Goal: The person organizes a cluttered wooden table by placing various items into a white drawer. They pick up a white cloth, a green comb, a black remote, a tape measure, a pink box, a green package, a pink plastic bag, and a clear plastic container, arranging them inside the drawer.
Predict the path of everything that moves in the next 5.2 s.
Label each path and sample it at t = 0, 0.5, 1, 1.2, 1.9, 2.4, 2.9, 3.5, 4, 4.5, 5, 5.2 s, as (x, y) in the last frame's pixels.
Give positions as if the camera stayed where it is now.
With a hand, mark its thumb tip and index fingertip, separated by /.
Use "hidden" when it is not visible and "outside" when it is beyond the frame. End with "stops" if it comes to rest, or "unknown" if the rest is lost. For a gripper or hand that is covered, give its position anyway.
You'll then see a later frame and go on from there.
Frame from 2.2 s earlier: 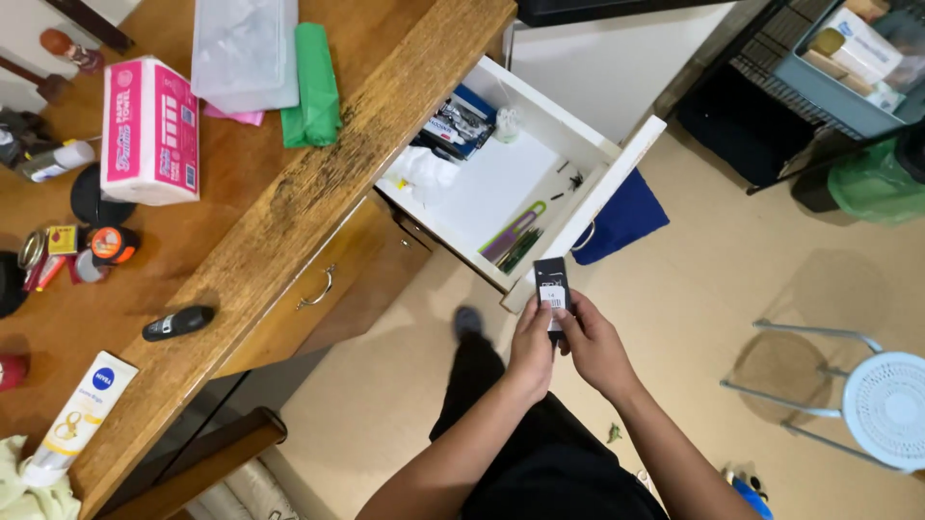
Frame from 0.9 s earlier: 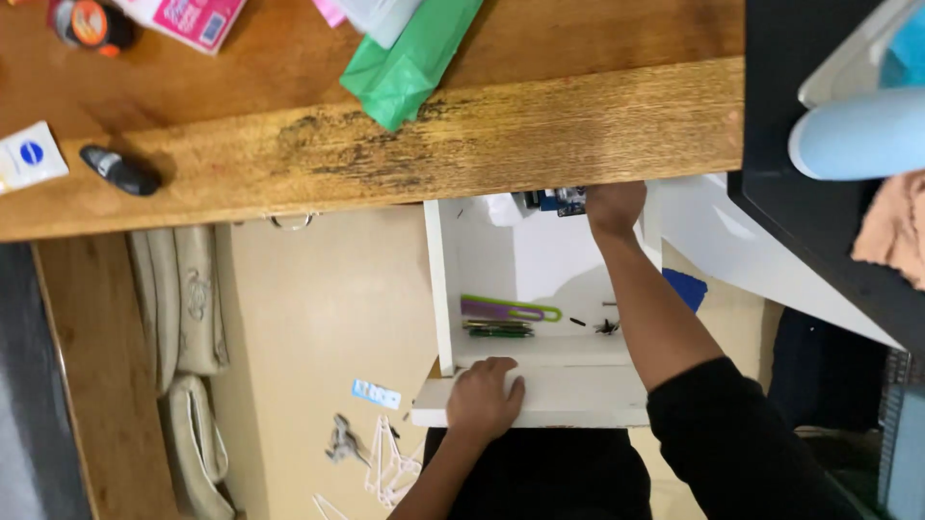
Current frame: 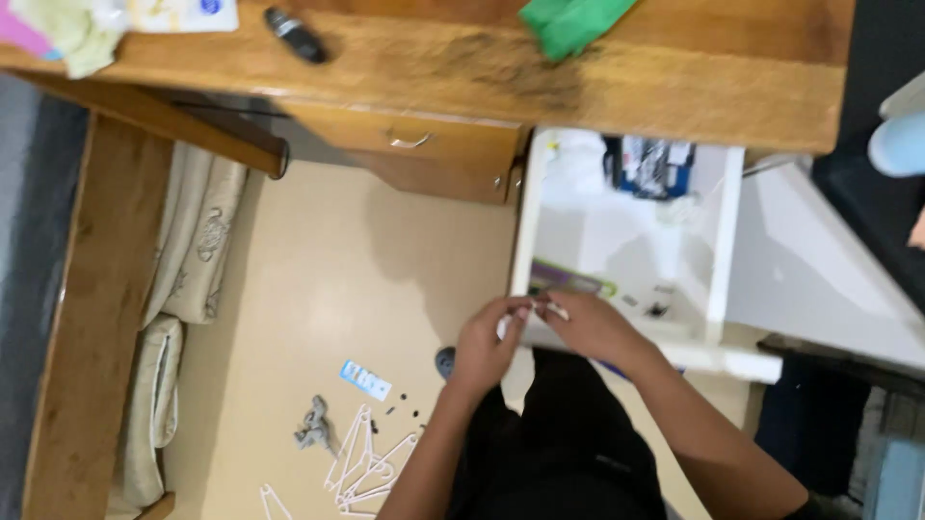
small black bottle: (295, 35) (295, 35) (282, 78) (310, 88) (485, 352) (680, 285) (718, 226) (720, 224) (710, 242) stops
white Nivea tube: (176, 12) (176, 12) (176, 12) (176, 12) (176, 12) (176, 12) (176, 12) (176, 12) (176, 12) (249, 66) (415, 146) (535, 269)
left hand: (523, 312)/(527, 304) (295, 372)/(312, 362) (225, 287)/(241, 280) (252, 239)/(266, 236) (479, 324)/(482, 319) (621, 324)/(638, 275) (608, 337)/(623, 305) (599, 336)/(619, 304) (460, 206)/(459, 189) (207, 88)/(186, 33) (374, 180)/(376, 147) (510, 290)/(528, 279)
right hand: (543, 309)/(541, 302) (362, 338)/(372, 321) (248, 101)/(236, 60) (289, 105)/(276, 68) (463, 362)/(491, 348) (659, 275)/(693, 280) (706, 215)/(726, 225) (695, 218)/(694, 242) (567, 260)/(565, 261) (373, 267)/(387, 264) (399, 275)/(414, 262) (493, 310)/(513, 291)

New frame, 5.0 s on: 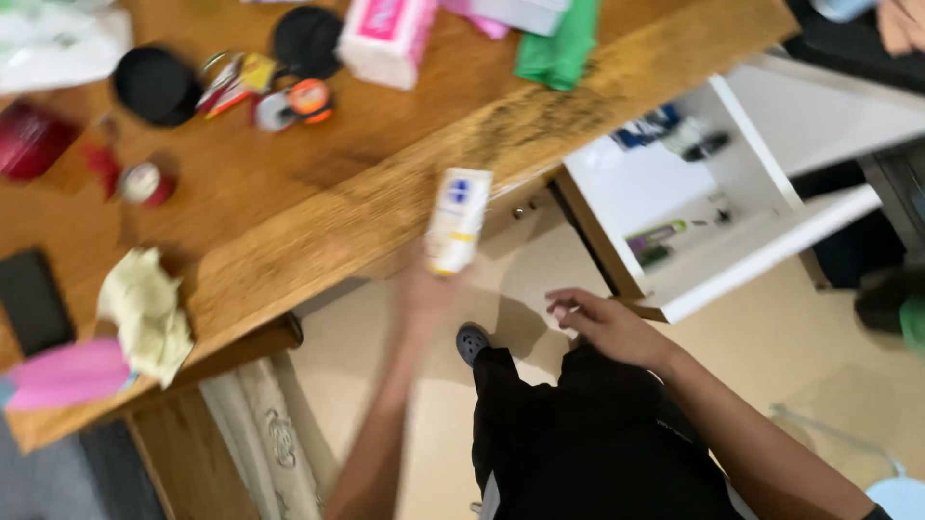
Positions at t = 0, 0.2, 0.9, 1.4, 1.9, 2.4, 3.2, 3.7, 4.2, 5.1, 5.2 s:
white Nivea tube: (455, 225) (632, 239) (665, 195) (574, 134) (575, 157) (573, 200) (547, 192) stops
pink paper towel pack: (387, 32) (387, 32) (387, 32) (387, 32) (387, 32) (387, 32) (387, 32) (387, 32) (387, 32) (378, 61) (400, 91)
left hand: (466, 271)/(440, 247) (650, 262)/(640, 248) (702, 212)/(671, 202) (653, 197)/(631, 173) (641, 216)/(622, 199) (680, 235)/(667, 229) (692, 285)/(678, 275) (617, 314)/(597, 292) (404, 309)/(384, 291) (339, 216)/(320, 197) (324, 170)/(294, 142)
right hand: (561, 322)/(550, 307) (652, 287)/(639, 265) (737, 225)/(729, 203) (588, 130)/(595, 106) (582, 169)/(594, 137) (593, 231)/(598, 200) (723, 292)/(702, 267) (628, 312)/(605, 291) (437, 304)/(423, 278) (372, 107)/(368, 46) (395, 142)/(387, 81)

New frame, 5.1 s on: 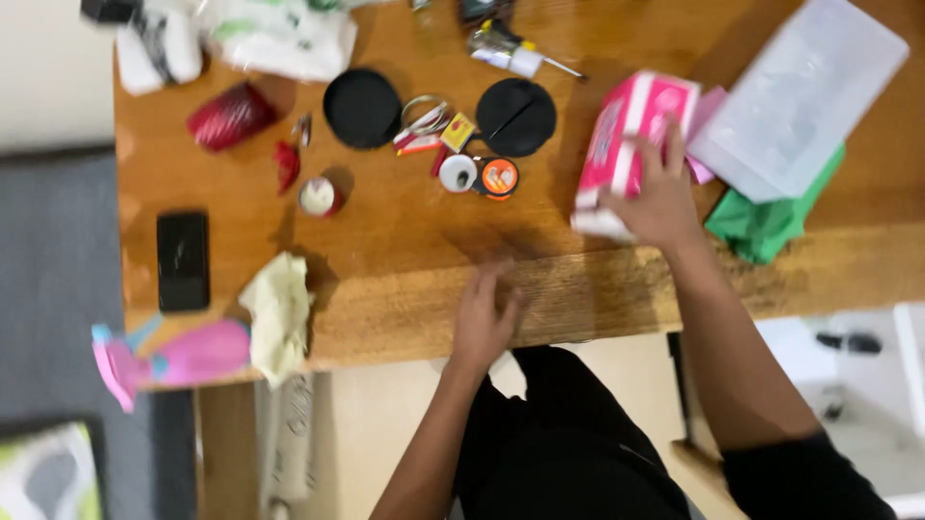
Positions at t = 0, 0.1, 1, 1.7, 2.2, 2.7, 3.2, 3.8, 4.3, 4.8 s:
orange and black tape measure: (497, 178) (497, 178) (720, 476) outside (920, 408) (868, 348) (783, 297) (810, 306) stops
pink paper towel pack: (636, 152) (640, 190) (656, 176) (656, 176) (656, 176) (656, 176) (656, 176) (656, 176) (656, 176) (661, 183)
left hand: (519, 288)/(508, 260) (525, 234)/(512, 196) (781, 511)/(778, 471) outside outside/(906, 381) (863, 362)/(833, 334) (873, 393)/(846, 386) (883, 395)/(872, 399) (800, 352)/(756, 331) (671, 238)/(623, 161)
right hand: (602, 192)/(635, 133) (605, 235)/(633, 174) outside/(732, 484) outside outside (897, 367)/(872, 332) (788, 313)/(771, 285) (812, 349)/(794, 314) (920, 431)/(889, 414) (889, 467)/(858, 447)

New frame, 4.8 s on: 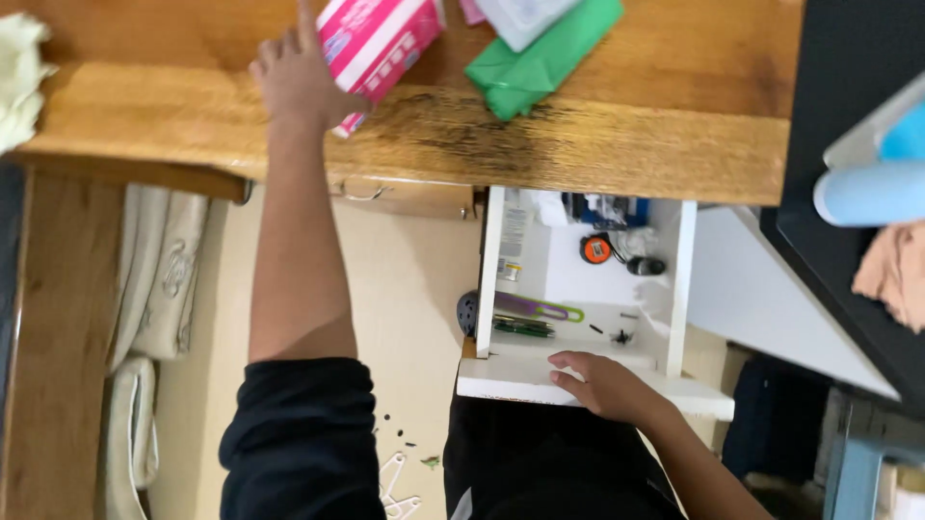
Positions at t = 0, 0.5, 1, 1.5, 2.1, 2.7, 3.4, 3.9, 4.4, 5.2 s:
pink paper towel pack: (376, 46) (529, 264) (550, 236) (549, 246) (556, 273) stops
green plastic bag roll: (545, 61) (545, 61) (545, 61) (545, 61) (545, 61) (545, 61) (548, 125) (448, 401) (458, 502) (634, 402)
left hand: (380, 107)/outside (538, 308)/(477, 256) (577, 275)/(528, 244) (574, 296)/(532, 246) (508, 356)/(473, 319) (387, 391)/(348, 352) (462, 305)/(446, 264) (446, 368)/(474, 352) (421, 473)/(461, 442) (619, 424)/(604, 385)
right hand: (554, 375)/(553, 362) (601, 320)/(575, 309) (588, 280)/(575, 269) (579, 298)/(576, 277) (514, 361)/(501, 321) (453, 194)/(482, 164) (541, 177)/(559, 155) (488, 428)/(482, 399) (508, 477)/(504, 474) (716, 375)/(694, 354)

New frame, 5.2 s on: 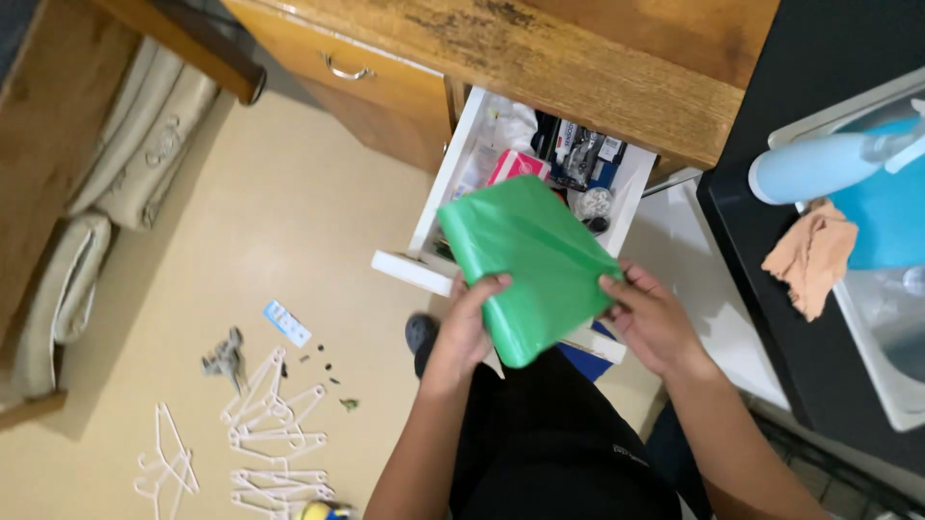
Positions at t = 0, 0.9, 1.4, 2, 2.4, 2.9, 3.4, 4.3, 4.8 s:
green plastic bag roll: (523, 267) (521, 231) (612, 183) (658, 65) (655, 58) (638, 85) (634, 113) (558, 281) (546, 236)
left hand: (502, 281)/(503, 254) (532, 225)/(494, 201) (540, 231)/(527, 208) (604, 33)/(607, 41) (590, 32)/(587, 52) (590, 66)/(580, 74) (578, 76)/(564, 81) (556, 240)/(546, 232) (548, 245)/(538, 226)
right hand: (610, 285)/(600, 270) (600, 233)/(542, 244) (682, 159)/(652, 165) (722, 37)/(695, 59) (707, 48)/(692, 66) (701, 58)/(691, 73) (695, 100)/(693, 107) (570, 309)/(565, 286) (554, 258)/(549, 264)

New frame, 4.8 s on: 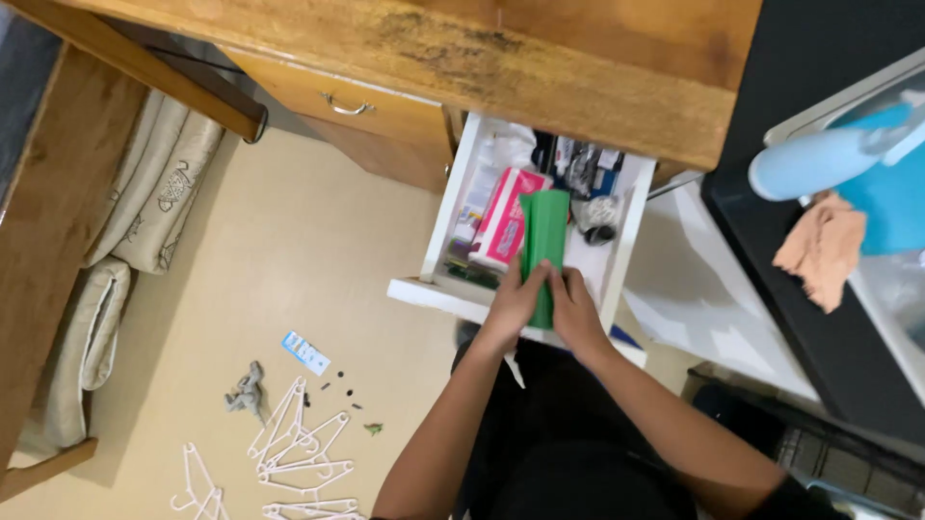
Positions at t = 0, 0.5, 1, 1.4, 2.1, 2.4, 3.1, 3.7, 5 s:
pink paper towel pack: (506, 218) (506, 218) (512, 200) (524, 210) (522, 224) (525, 207) (551, 242) stops
green plastic bag roll: (543, 253) (484, 200) (475, 203) stops
pink plastic bag roll: outside outside outside outside outside (506, 4) (657, 254) (671, 276) (648, 319)
left hand: (546, 265)/(534, 243) (488, 245)/(482, 215) (506, 244)/(476, 215) (530, 265)/(492, 214) (507, 236)/(476, 214) (536, 215)/(514, 192) (617, 296)/(620, 309) (625, 352)/(619, 316) (573, 326)/(568, 305)
right hand: (553, 274)/(549, 279) (494, 239)/(486, 248) (597, 119)/(590, 109) outside outside (521, 23)/(522, 6) (652, 242)/(623, 223) (683, 271)/(651, 223) (684, 371)/(657, 263)

